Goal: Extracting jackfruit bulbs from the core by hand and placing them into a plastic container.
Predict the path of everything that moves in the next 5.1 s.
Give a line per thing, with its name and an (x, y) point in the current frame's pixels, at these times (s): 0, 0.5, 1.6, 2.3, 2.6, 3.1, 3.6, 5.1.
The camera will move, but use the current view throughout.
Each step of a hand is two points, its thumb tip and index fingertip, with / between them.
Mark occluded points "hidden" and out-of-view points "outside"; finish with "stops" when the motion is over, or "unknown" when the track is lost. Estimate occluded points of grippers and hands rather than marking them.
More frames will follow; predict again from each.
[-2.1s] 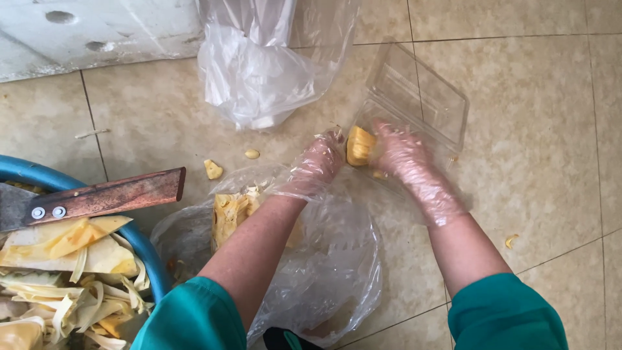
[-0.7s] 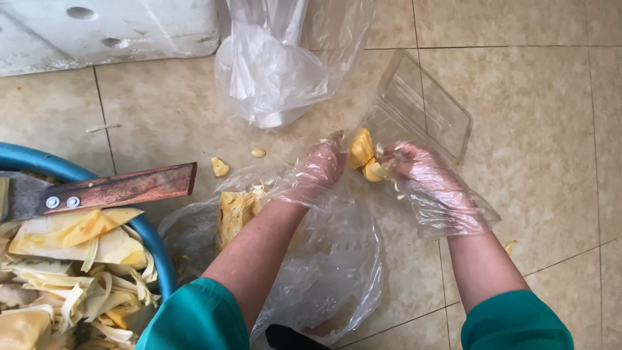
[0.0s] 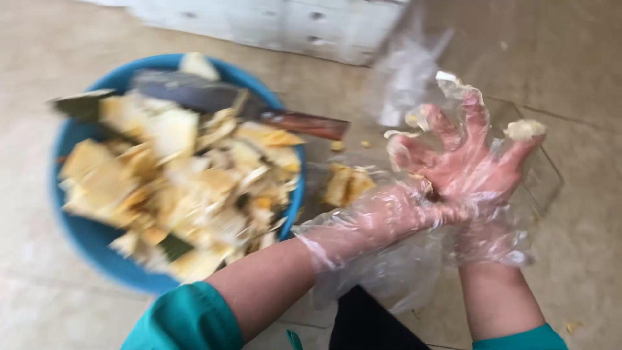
oblong yellow jackfruit bulb: hidden hidden (207, 172) (152, 194) (163, 204) (176, 201) (179, 206) (153, 207)
left hand: (459, 213)/(450, 192) (333, 266)/(335, 270) (15, 186)/(37, 151) (146, 217)/(162, 180) (143, 224)/(165, 192) (155, 223)/(167, 179) (179, 226)/(178, 196) (154, 226)/(142, 164)
right hand: (544, 136)/(472, 95) (398, 127)/(325, 45) (223, 188)/(217, 168) (196, 207)/(191, 171) (187, 193)/(186, 187) (210, 178)/(213, 168) (217, 199)/(197, 166) (191, 222)/(182, 200)

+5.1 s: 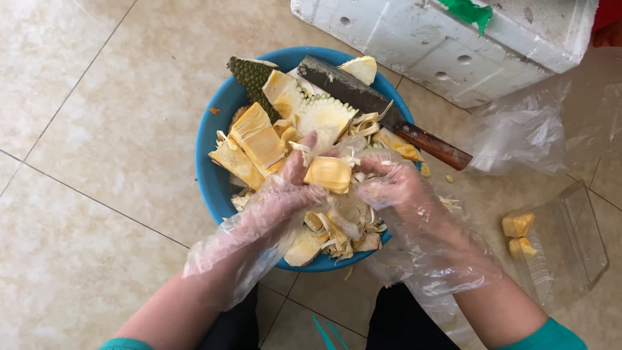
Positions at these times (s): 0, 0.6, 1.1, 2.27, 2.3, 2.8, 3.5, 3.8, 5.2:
oblong yellow jackfruit bulb: (328, 174) (332, 185) (335, 191) (340, 185) (339, 184) (319, 169) (337, 184) (321, 171) (317, 153)
left hand: (337, 191)/(322, 135) (351, 211)/(346, 154) (343, 211)/(340, 157) (361, 215)/(345, 166) (359, 212)/(344, 166) (327, 189)/(319, 147) (336, 194)/(340, 152) (336, 183)/(320, 149) (305, 151)/(305, 134)
right hand: (355, 197)/(348, 175) (354, 199)/(354, 180) (364, 198)/(364, 181) (359, 206)/(348, 194) (362, 207)/(350, 194) (399, 178)/(400, 159) (347, 185)/(344, 176) (363, 169)/(366, 169) (393, 200)/(434, 118)

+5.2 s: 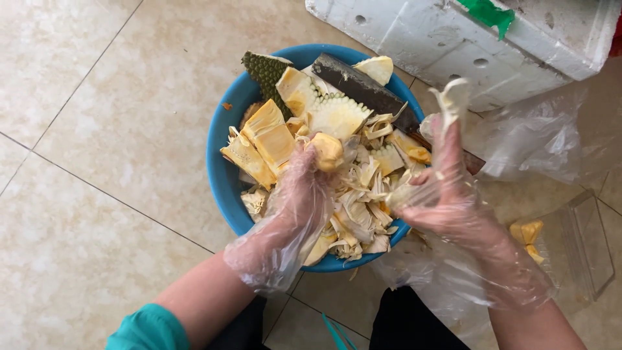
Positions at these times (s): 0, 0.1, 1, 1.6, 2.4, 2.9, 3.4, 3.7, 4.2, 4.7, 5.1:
oblong yellow jackfruit bulb: (326, 152) (325, 153) (601, 180) (574, 254) (546, 242) (542, 245) stops
wedge-shaped yellow jackfruit bulb: hidden hidden hidden hidden hidden hidden hidden hidden (366, 205) (353, 203) (356, 209)
left hand: (313, 150)/(314, 132) (315, 150)/(315, 131) (319, 164)/(333, 149) (342, 165)/(337, 133) (370, 168)/(357, 137) (362, 162)/(343, 123) (293, 158)/(240, 101) (248, 162)/(203, 115) (317, 211)/(315, 211) (372, 228)/(354, 191) (365, 231)/(347, 192)
right hand: (402, 202)/(449, 121) (410, 190)/(435, 126) (583, 205)/(603, 180) (557, 257)/(573, 252) (552, 251)/(550, 251) (599, 220)/(603, 212) (422, 219)/(415, 174) (350, 233)/(352, 202) (382, 209)/(383, 195) (393, 223)/(387, 191) (375, 212)/(378, 198)

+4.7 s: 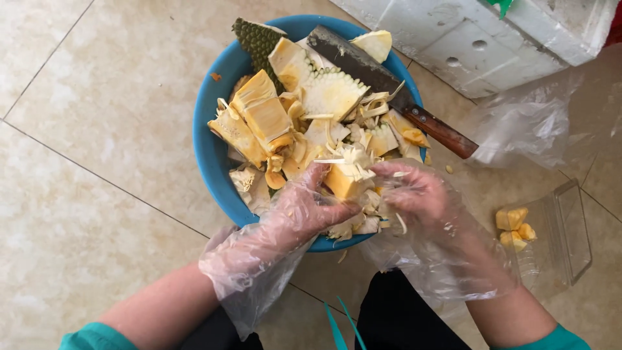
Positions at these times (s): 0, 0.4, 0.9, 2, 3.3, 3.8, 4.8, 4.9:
wedge-shaped yellow jackfruit bulb: (343, 181) (347, 187) (349, 185) (328, 172) (338, 187) (333, 197) (334, 190) (332, 186)
clump of pale jackfruit fibres: (354, 160) (358, 162) (369, 161) (360, 164) (353, 168) (346, 171) (390, 142) (374, 152)
left hand: (362, 205)/(345, 169) (354, 209)/(337, 169) (365, 215)/(352, 171) (311, 156)/(332, 144) (322, 165)/(337, 144) (341, 189)/(335, 162) (327, 193)/(335, 160) (326, 193)/(336, 159)
right hand: (383, 201)/(378, 170) (365, 190)/(369, 176) (366, 185)/(372, 184) (359, 192)/(371, 170) (362, 191)/(359, 170) (360, 190)/(350, 174) (394, 163)/(393, 142) (382, 173)/(381, 153)

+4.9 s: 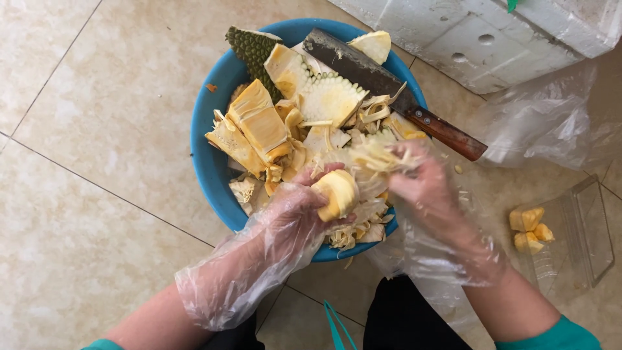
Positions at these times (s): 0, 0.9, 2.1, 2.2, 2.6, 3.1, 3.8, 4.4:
wedge-shaped yellow jackfruit bulb: (335, 194) (345, 184) (343, 189) (338, 184) (326, 178) (321, 184) (324, 185) (326, 187)
left hand: (329, 202)/(339, 165) (343, 193)/(320, 140) (350, 205)/(320, 147) (341, 196)/(314, 144) (318, 189)/(315, 148) (323, 182)/(319, 153) (331, 194)/(326, 161) (333, 195)/(330, 166)
right hand: (387, 179)/(386, 158) (377, 201)/(355, 154) (377, 185)/(375, 178) (385, 179)/(383, 172) (382, 181)/(379, 156) (368, 201)/(356, 175) (344, 200)/(340, 194) (357, 198)/(347, 195)

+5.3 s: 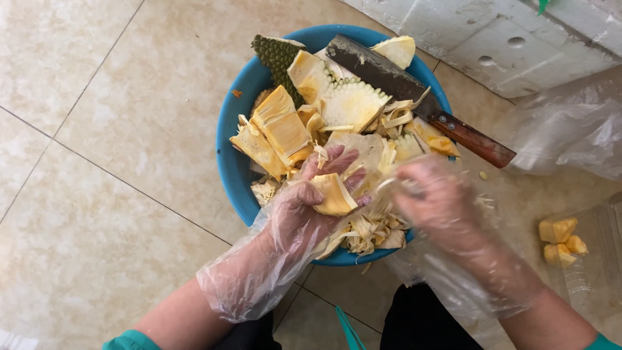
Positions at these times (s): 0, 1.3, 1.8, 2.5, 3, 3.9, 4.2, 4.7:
wedge-shaped yellow jackfruit bulb: (332, 194) (307, 165) (351, 173) (361, 148) (363, 152) outside (591, 275) (561, 277)
left hand: (320, 204)/(339, 153) (300, 169)/(310, 127) (342, 166)/(349, 134) (344, 134)/(358, 118) (345, 135)/(360, 118) (345, 147)/(348, 124) (377, 155)/(380, 133) (384, 161)/(382, 139)
right hand: (392, 185)/(394, 181) (385, 185)/(390, 194) (402, 256)/(419, 150) (385, 194)/(373, 173) (491, 146)/(492, 120) outside (593, 282)/(594, 278) (582, 284)/(574, 279)

